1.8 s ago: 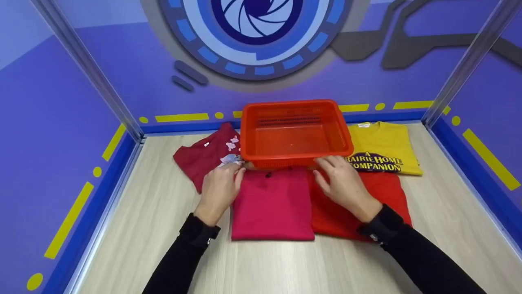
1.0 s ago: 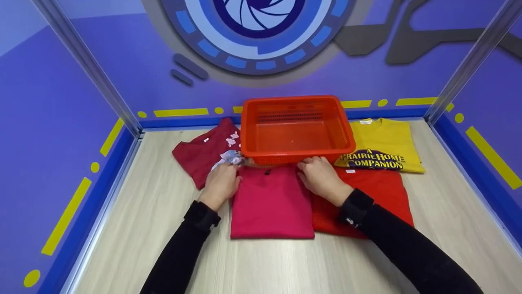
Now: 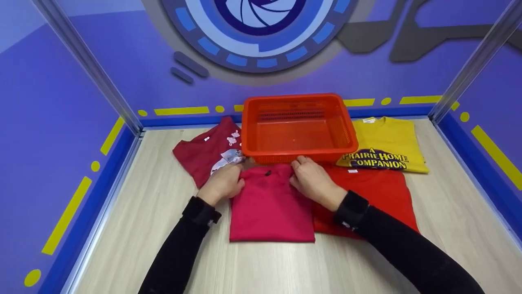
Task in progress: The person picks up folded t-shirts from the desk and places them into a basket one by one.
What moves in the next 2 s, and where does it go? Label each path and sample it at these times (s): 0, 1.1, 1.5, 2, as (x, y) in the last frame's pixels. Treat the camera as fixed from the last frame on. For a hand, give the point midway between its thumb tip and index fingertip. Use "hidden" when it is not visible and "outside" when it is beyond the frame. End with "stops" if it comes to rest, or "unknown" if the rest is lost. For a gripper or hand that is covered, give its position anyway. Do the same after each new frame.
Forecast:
pink folded t-shirt: (272, 203) (299, 153) (301, 134) (300, 134)
left hand: (245, 181) (262, 136) (268, 116) (266, 111)
right hand: (297, 176) (338, 124) (338, 109) (329, 104)

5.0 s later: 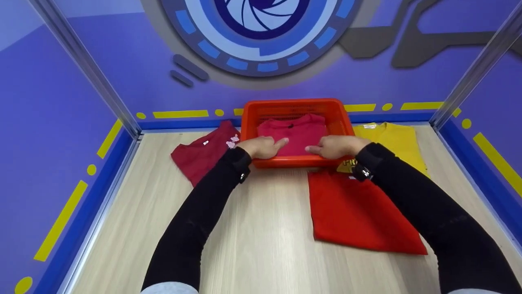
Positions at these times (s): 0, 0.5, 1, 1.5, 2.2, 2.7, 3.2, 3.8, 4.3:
bright red folded t-shirt: (363, 210) (363, 210) (363, 210) (356, 210) (310, 211) (294, 209) stops
left hand: (285, 147) (314, 167) (341, 211) (332, 214) (290, 211) (276, 208) (276, 211) (264, 185) (265, 183)
right hand: (317, 157) (330, 161) (379, 204) (374, 210) (331, 208) (316, 207) (318, 207) (330, 177) (327, 180)

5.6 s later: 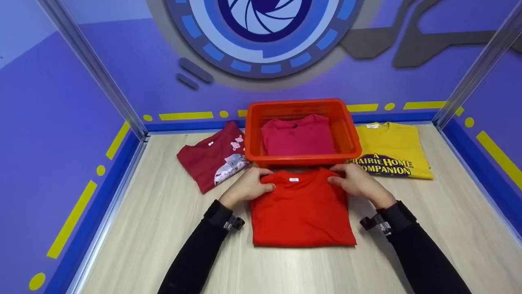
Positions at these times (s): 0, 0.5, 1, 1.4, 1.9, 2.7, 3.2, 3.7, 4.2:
bright red folded t-shirt: (301, 207) (301, 203) (301, 190) (302, 174) (300, 170) (307, 146) (304, 141) (300, 135) (300, 138)
left hand: (279, 183) (277, 181) (274, 174) (274, 167) (273, 160) (278, 132) (277, 121) (275, 115) (274, 119)
right hand: (331, 179) (337, 176) (342, 164) (349, 158) (353, 153) (355, 124) (348, 112) (340, 104) (336, 112)

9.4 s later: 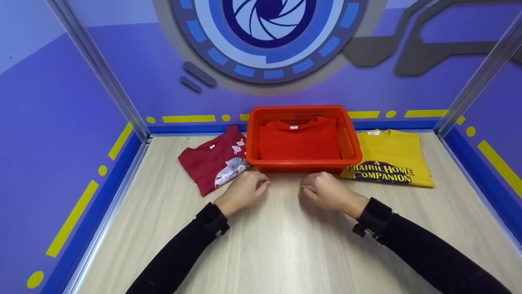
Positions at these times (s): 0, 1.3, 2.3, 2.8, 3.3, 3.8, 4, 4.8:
maroon t-shirt with floral print: (216, 159) (216, 165) (217, 182) (218, 184) (220, 188) (227, 201) (235, 204) (283, 206)
left hand: (272, 185) (234, 175) (234, 195) (228, 188) (217, 193) (226, 206) (232, 213) (280, 210)
right hand: (304, 190) (307, 189) (245, 191) (246, 188) (247, 197) (254, 214) (262, 217) (312, 215)

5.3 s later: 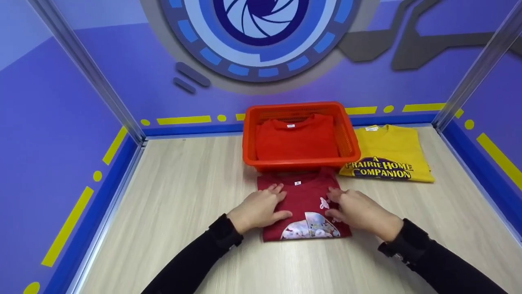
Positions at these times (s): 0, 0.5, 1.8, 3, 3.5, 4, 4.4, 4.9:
maroon t-shirt with floral print: (302, 205) (303, 206) (304, 209) (303, 211) (302, 192) (304, 171) (303, 155) (300, 148)
left hand: (291, 205) (284, 202) (275, 187) (274, 186) (275, 172) (271, 156) (271, 140) (271, 126)
right hand: (329, 209) (326, 195) (332, 187) (333, 184) (341, 172) (351, 151) (344, 136) (337, 121)

